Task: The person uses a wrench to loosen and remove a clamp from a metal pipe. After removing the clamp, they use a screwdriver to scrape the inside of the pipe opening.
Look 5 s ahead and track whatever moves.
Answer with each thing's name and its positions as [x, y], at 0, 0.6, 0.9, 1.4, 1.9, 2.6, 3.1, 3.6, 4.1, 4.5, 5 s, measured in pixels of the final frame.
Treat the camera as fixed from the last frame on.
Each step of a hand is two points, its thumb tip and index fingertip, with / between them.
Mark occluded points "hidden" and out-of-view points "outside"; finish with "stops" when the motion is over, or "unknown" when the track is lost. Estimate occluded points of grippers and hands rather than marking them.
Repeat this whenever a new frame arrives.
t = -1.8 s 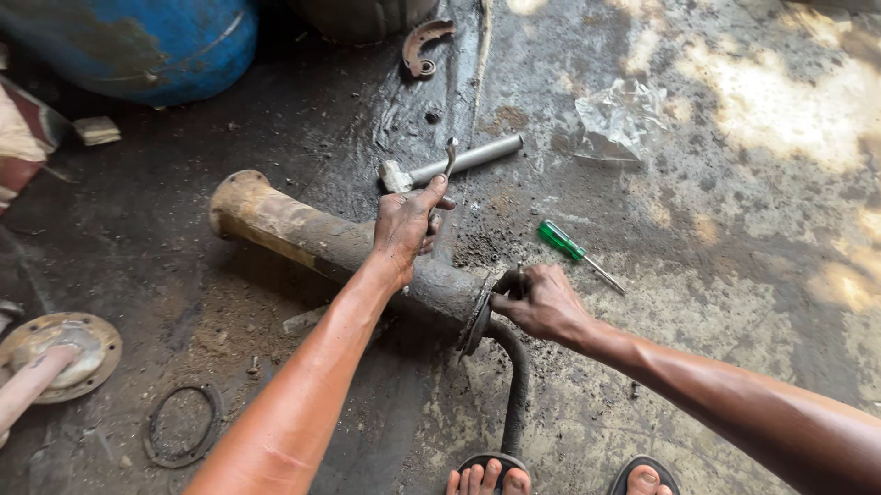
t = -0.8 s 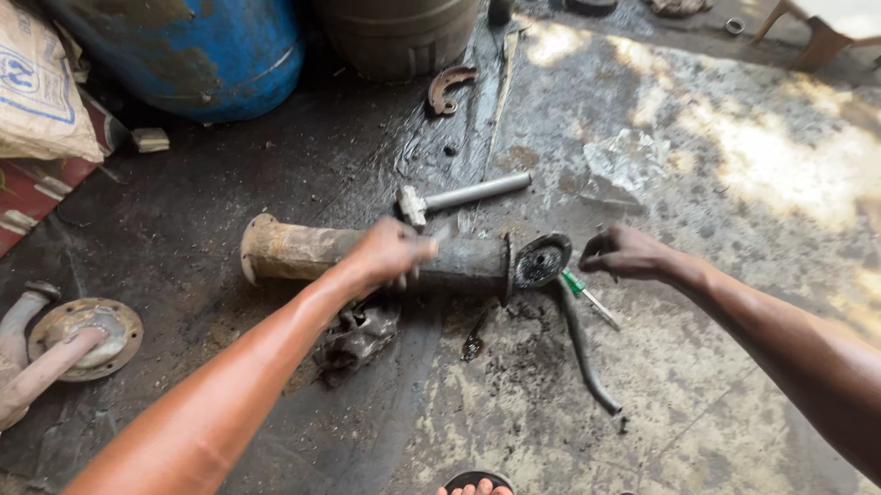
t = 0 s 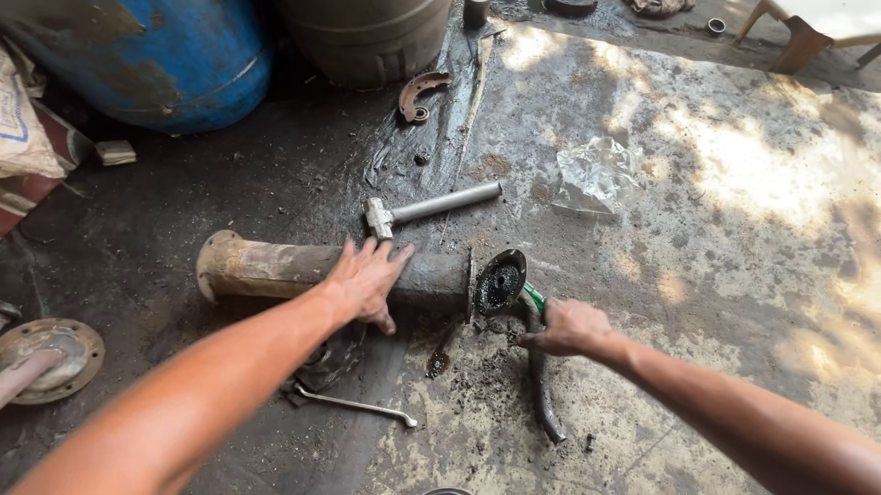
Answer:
large rusty flanged metal pipe: [339, 275] [325, 281] [270, 265] [252, 289] [293, 274] [294, 279] [292, 274] [284, 283] stops
round flange cap with curved tube: [527, 313] [537, 284] [510, 270] [508, 273] [510, 279] [441, 296] stops
green-handled screwdriver: [540, 302] [540, 302] [540, 302] [540, 302] [540, 302] [544, 319] [485, 236] [408, 280] [397, 289] [409, 305] [401, 316]
left hand: [391, 335]/[406, 244] [333, 326]/[353, 244] [287, 313]/[279, 218] [277, 337]/[272, 247] [309, 320]/[311, 229] [314, 323]/[318, 231] [312, 319]/[302, 251] [305, 331]/[306, 239] [297, 337]/[309, 242] stops
right hand: [520, 340]/[556, 327] [538, 315]/[553, 331] [529, 286]/[545, 291] [540, 254]/[547, 247] [584, 289]/[561, 279] [548, 319]/[566, 324] [516, 230]/[511, 214] [433, 287]/[434, 282] [427, 302]/[420, 297] [442, 303]/[441, 291] [438, 321]/[428, 308]

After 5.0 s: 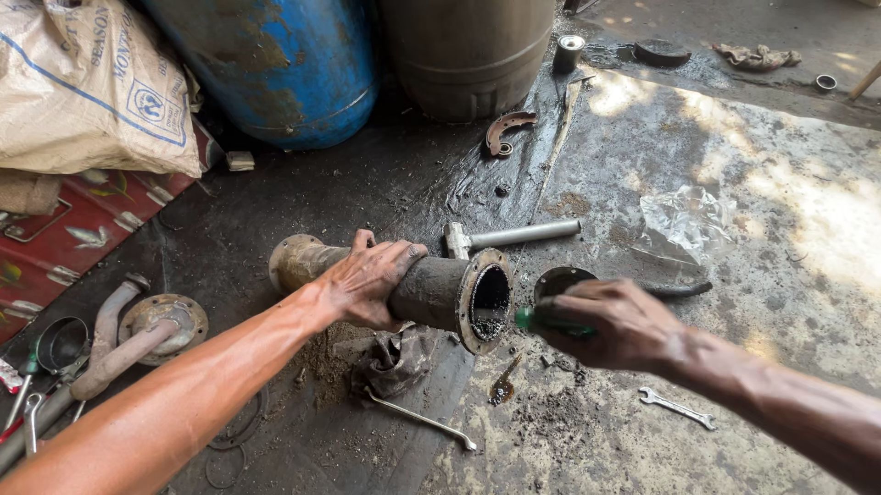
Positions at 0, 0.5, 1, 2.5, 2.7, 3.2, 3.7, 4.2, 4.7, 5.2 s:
large rusty flanged metal pipe: [392, 283] [391, 278] [388, 278] [376, 283] [377, 283] [380, 281] [381, 282] [382, 281] [386, 281] [354, 239]
green-handled screwdriver: [523, 319] [542, 268] [537, 295] [492, 311] [484, 286] [509, 304] [515, 270] [511, 300] [530, 292] [547, 250]
left hand: [398, 328]/[421, 247] [397, 325]/[422, 243] [397, 329]/[423, 239] [393, 325]/[390, 245] [394, 328]/[388, 245] [392, 325]/[395, 244] [395, 327]/[400, 246] [396, 325]/[405, 246] [399, 329]/[411, 241] [370, 279]/[371, 202]
right hand: [542, 332]/[532, 318] [574, 298]/[552, 273] [560, 316]/[537, 290] [503, 313]/[493, 307] [510, 291]/[501, 289] [524, 320]/[498, 304] [535, 292]/[506, 269] [540, 310]/[505, 287] [542, 309]/[520, 293] [567, 269]/[556, 256]

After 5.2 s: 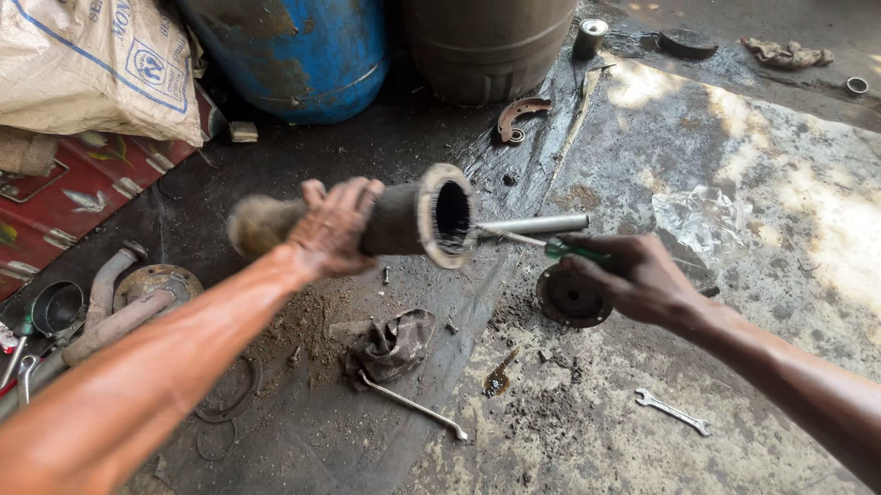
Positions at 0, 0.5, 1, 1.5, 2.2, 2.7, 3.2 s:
large rusty flanged metal pipe: [355, 223] [260, 215] [259, 273] [355, 263] [344, 284] stops
green-handled screwdriver: [553, 246] [543, 264] [551, 292] [565, 291] [574, 308] [523, 273] [560, 256]
dirty grey rag: [392, 346] [392, 346] [392, 346] [392, 346] [392, 361] [447, 262] [391, 275]
left hand: [369, 264]/[373, 185] [351, 262]/[371, 228] [304, 307]/[333, 246] [356, 300]/[406, 246] [374, 379]/[367, 363] [444, 233]/[437, 210] [388, 251]/[399, 248]
right hand: [572, 266]/[561, 251] [559, 276]/[550, 264] [566, 306]/[554, 296] [578, 305]/[570, 296] [586, 313]/[589, 309] [542, 269]/[531, 278] [587, 259]/[571, 268]

